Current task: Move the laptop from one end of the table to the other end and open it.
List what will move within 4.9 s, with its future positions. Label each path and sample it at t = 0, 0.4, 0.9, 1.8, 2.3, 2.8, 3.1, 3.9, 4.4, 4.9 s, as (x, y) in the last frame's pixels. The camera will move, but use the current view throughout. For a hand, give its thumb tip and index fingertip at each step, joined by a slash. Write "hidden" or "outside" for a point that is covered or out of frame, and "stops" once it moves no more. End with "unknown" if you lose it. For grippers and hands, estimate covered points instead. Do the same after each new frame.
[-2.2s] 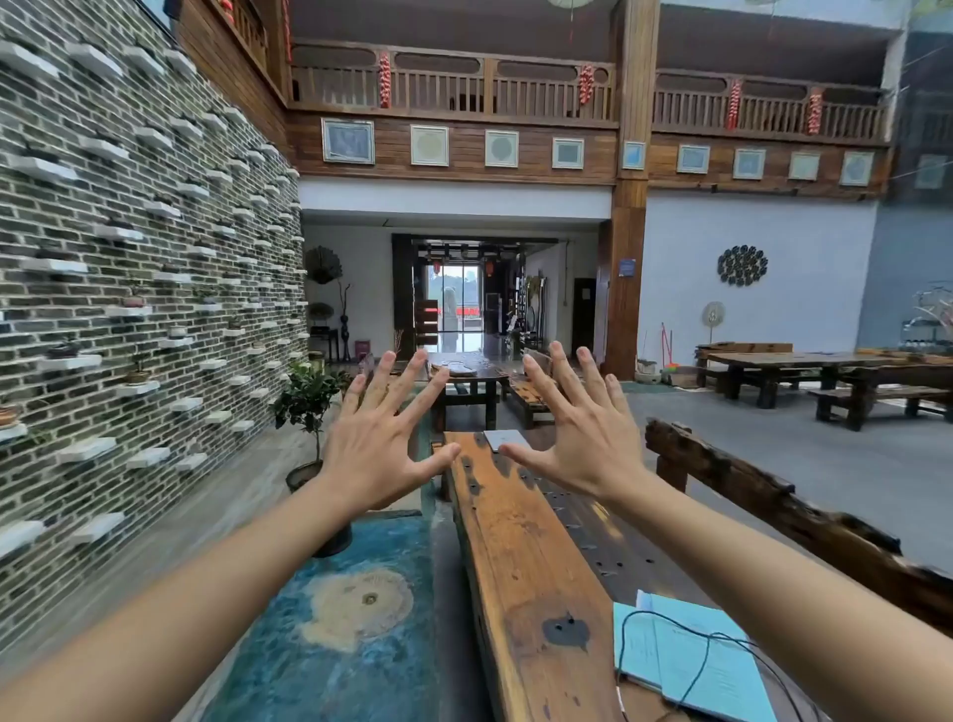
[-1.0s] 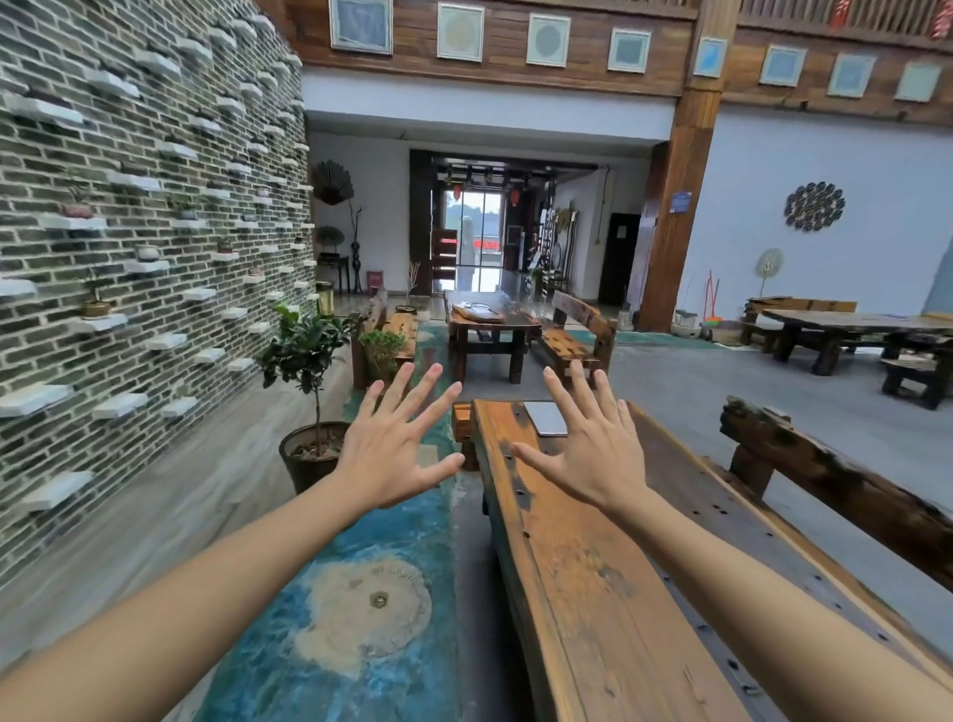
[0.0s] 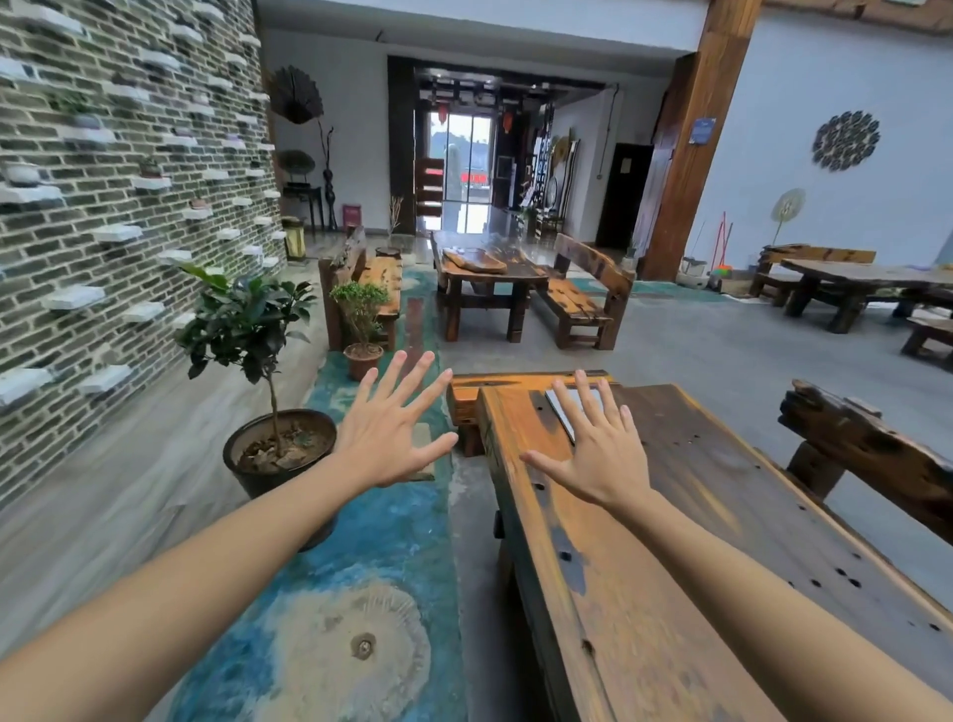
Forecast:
silver HP laptop: (572, 409) (572, 409) (572, 409) (572, 409) (572, 409) (589, 410) (588, 414) (570, 400) (564, 403) (535, 437)
left hand: (455, 433)/(447, 367) (466, 385)/(464, 341) (459, 349)/(460, 324) (538, 354)/(543, 343) (562, 372)/(577, 362) (572, 391)/(575, 387) (574, 391)/(577, 391) (551, 376)/(563, 375) (550, 379)/(566, 381) (533, 407)/(552, 413)
right hand: (524, 447)/(558, 376) (500, 399)/(529, 351) (484, 368)/(513, 346) (558, 371)/(588, 373) (588, 400)/(617, 418) (596, 412)/(618, 435) (601, 415)/(620, 445) (577, 412)/(597, 423) (560, 414)/(581, 428) (513, 452)/(531, 472)

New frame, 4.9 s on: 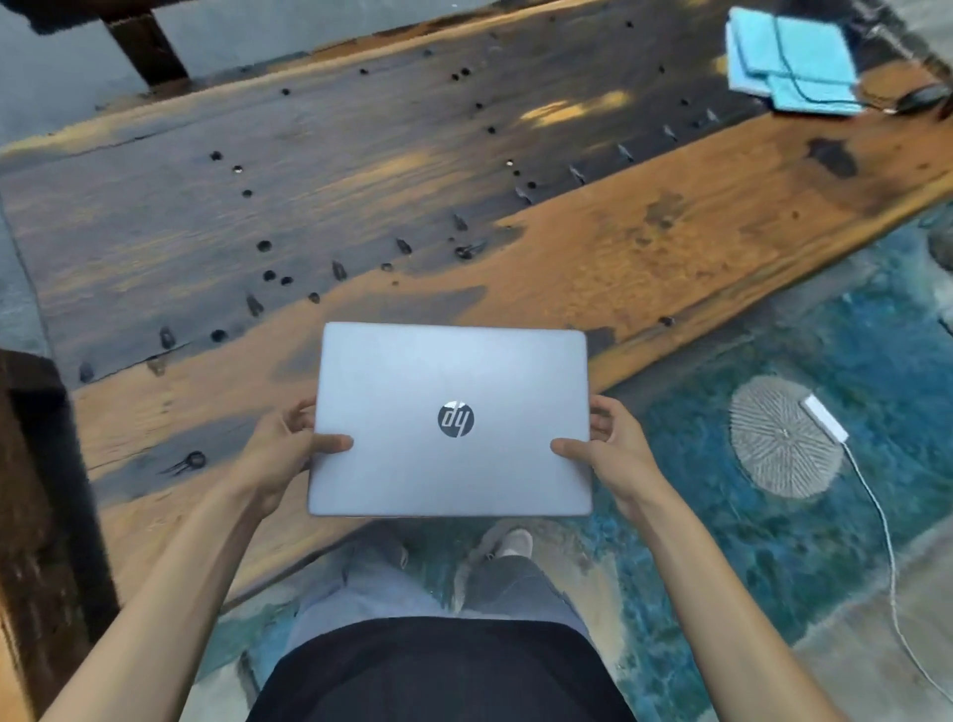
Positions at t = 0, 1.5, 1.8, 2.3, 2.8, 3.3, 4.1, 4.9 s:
silver HP laptop: (453, 420) (776, 313) (772, 268) (750, 193) (715, 175) (691, 175) (696, 172) (705, 161)
left hand: (348, 448)/(341, 403) (708, 292)/(698, 267) (706, 259)/(685, 238) (699, 207)/(675, 193) (679, 199)/(650, 194) (652, 196)/(640, 189) (661, 201)/(658, 192) (672, 195)/(663, 196)
right hand: (553, 446)/(580, 402) (871, 346)/(889, 324) (870, 282)/(877, 266) (830, 178)/(827, 164) (778, 145)/(771, 135) (753, 149)/(746, 139) (750, 149)/(751, 132) (740, 186)/(715, 149)

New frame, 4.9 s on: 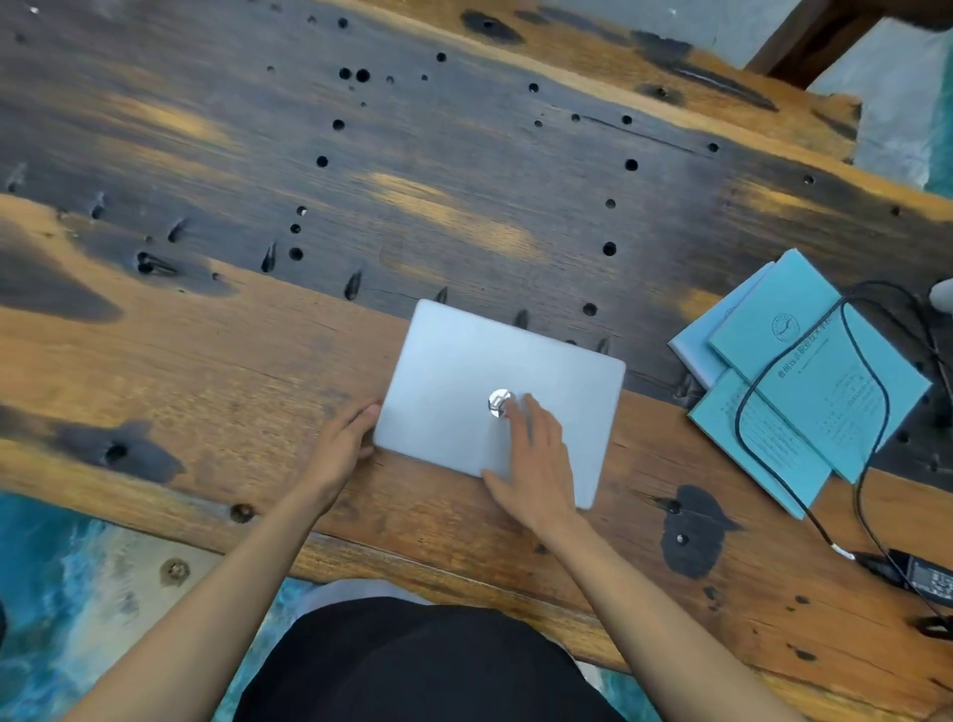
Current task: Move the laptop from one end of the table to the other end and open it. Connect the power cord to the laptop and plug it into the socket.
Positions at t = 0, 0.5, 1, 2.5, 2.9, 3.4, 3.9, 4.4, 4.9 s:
silver HP laptop: (499, 403) (505, 403) (520, 400) (513, 357) (510, 363) (513, 362) (523, 357) stops
left hand: (376, 406)/(388, 397) (349, 419)/(377, 405) (390, 474)/(409, 426) (387, 489)/(426, 435) (389, 486)/(427, 436) (390, 484)/(429, 437) (443, 454)/(479, 403) (584, 465)/(627, 412) (802, 496)/(832, 438)
right hand: (486, 468)/(513, 402) (471, 485)/(474, 410) (497, 456)/(496, 399) (547, 245)/(581, 195) (553, 220)/(586, 170) (554, 221)/(582, 170) (590, 353)/(634, 301) (710, 489)/(770, 449) (938, 544)/outside

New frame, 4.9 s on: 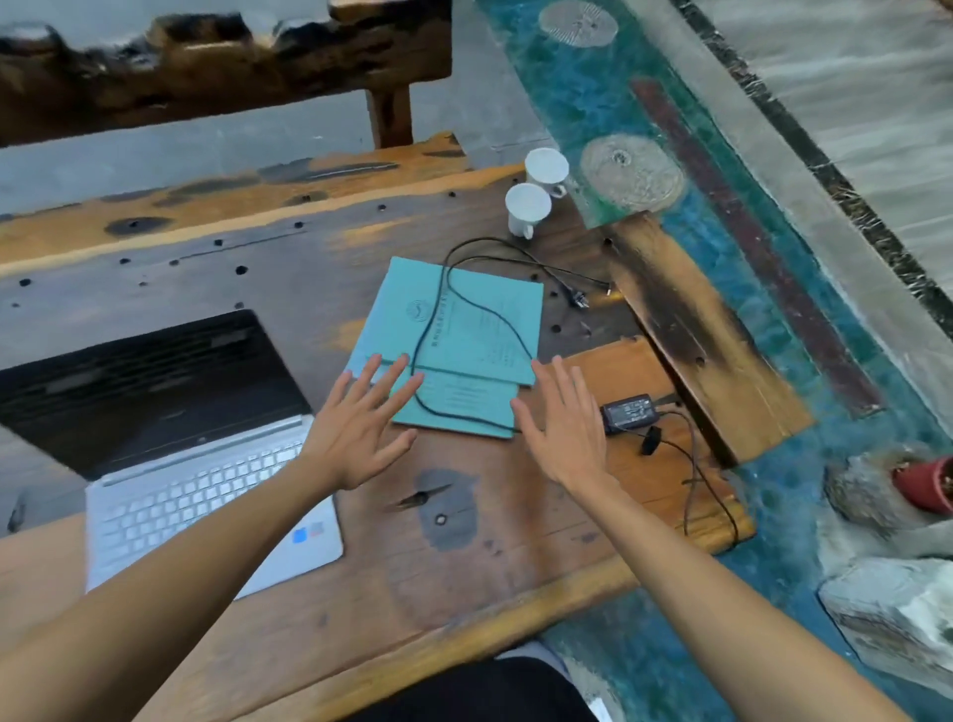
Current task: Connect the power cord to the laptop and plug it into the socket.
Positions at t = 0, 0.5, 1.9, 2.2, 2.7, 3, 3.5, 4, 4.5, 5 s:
black power cord with adapter: (628, 414) (628, 414) (630, 408) (637, 397) (630, 422) (620, 460) (583, 476) (593, 435) (612, 414) (622, 413)
left hand: (412, 433)/(415, 377) (528, 305)/(538, 264) (572, 274)/(553, 272) (535, 239)/(496, 260) (384, 238)/(387, 251) (203, 236)/(217, 226) (16, 391)/(1, 381) (137, 484)/(147, 463) (239, 473)/(246, 491) (278, 458)/(285, 454)
right hand: (519, 399)/(539, 362) (609, 308)/(626, 290) (635, 266)/(636, 266) (653, 275)/(657, 267) (592, 329)/(607, 318) (441, 437)/(456, 432) (283, 547)/(301, 524) (320, 461)/(316, 446) (357, 432)/(358, 429) (333, 426)/(337, 439)

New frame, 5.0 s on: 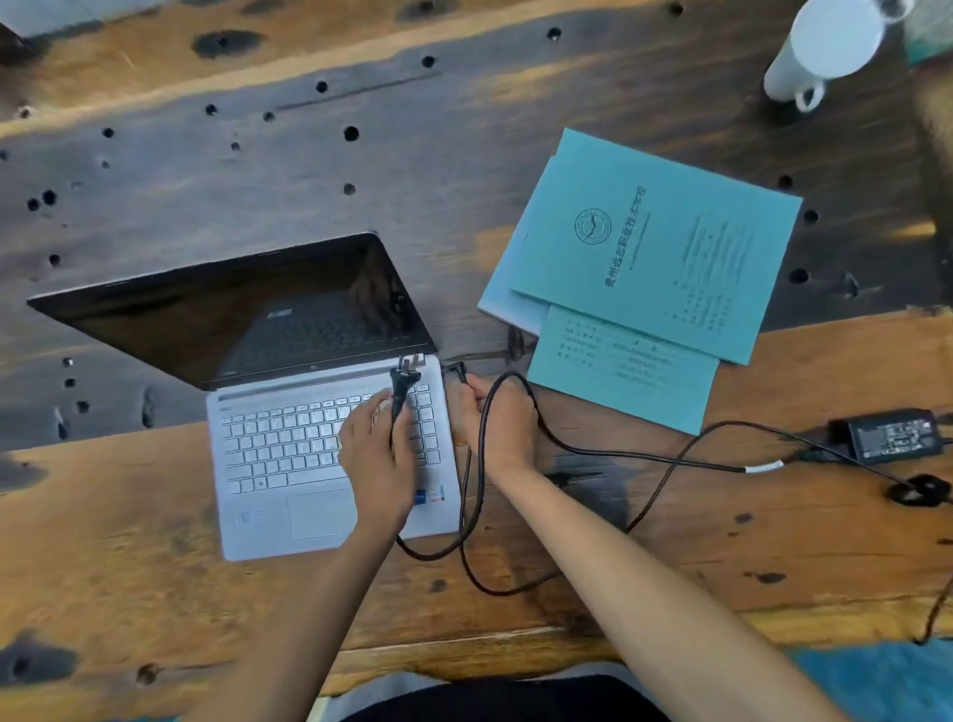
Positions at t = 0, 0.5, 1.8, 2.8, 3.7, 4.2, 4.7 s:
black power cord with adapter: (888, 436) (871, 429) (912, 491) outside outside outside outside
left hand: (399, 413)/(405, 403) (404, 405)/(399, 382) (371, 430)/(384, 443) (841, 692)/(836, 674) (910, 460)/(894, 413) (923, 506)/(932, 454) outside
right hand: (464, 382)/(465, 392) (467, 382)/(466, 378) (508, 474)/(483, 455) (838, 636)/(794, 627) outside outside outside

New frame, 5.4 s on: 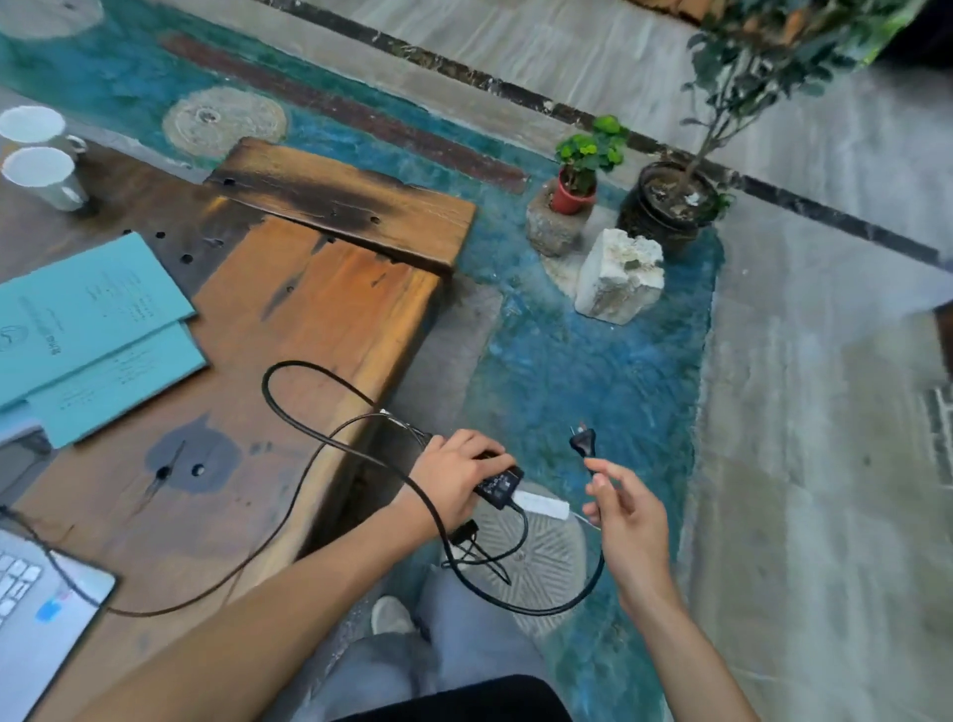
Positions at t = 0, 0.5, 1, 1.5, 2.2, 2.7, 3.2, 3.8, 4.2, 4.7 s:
black power cord with adapter: (496, 481) (587, 516) (540, 527) (507, 526) stops
left hand: (462, 497)/(510, 463) (517, 541)/(550, 522) (500, 540)/(521, 531) (476, 528)/(498, 523) (473, 515)/(490, 515) (478, 516)/(493, 514) (483, 536)/(502, 516) (486, 534)/(503, 514) (490, 534)/(508, 517) (498, 542)/(507, 521)
right hand: (597, 481)/(584, 466) (637, 538)/(624, 524) (584, 544)/(574, 535) (550, 520)/(542, 512) (537, 499)/(531, 495) (533, 503)/(527, 499) (526, 506)/(524, 491) (527, 506)/(525, 492) (527, 505)/(525, 492) (545, 524)/(550, 500)

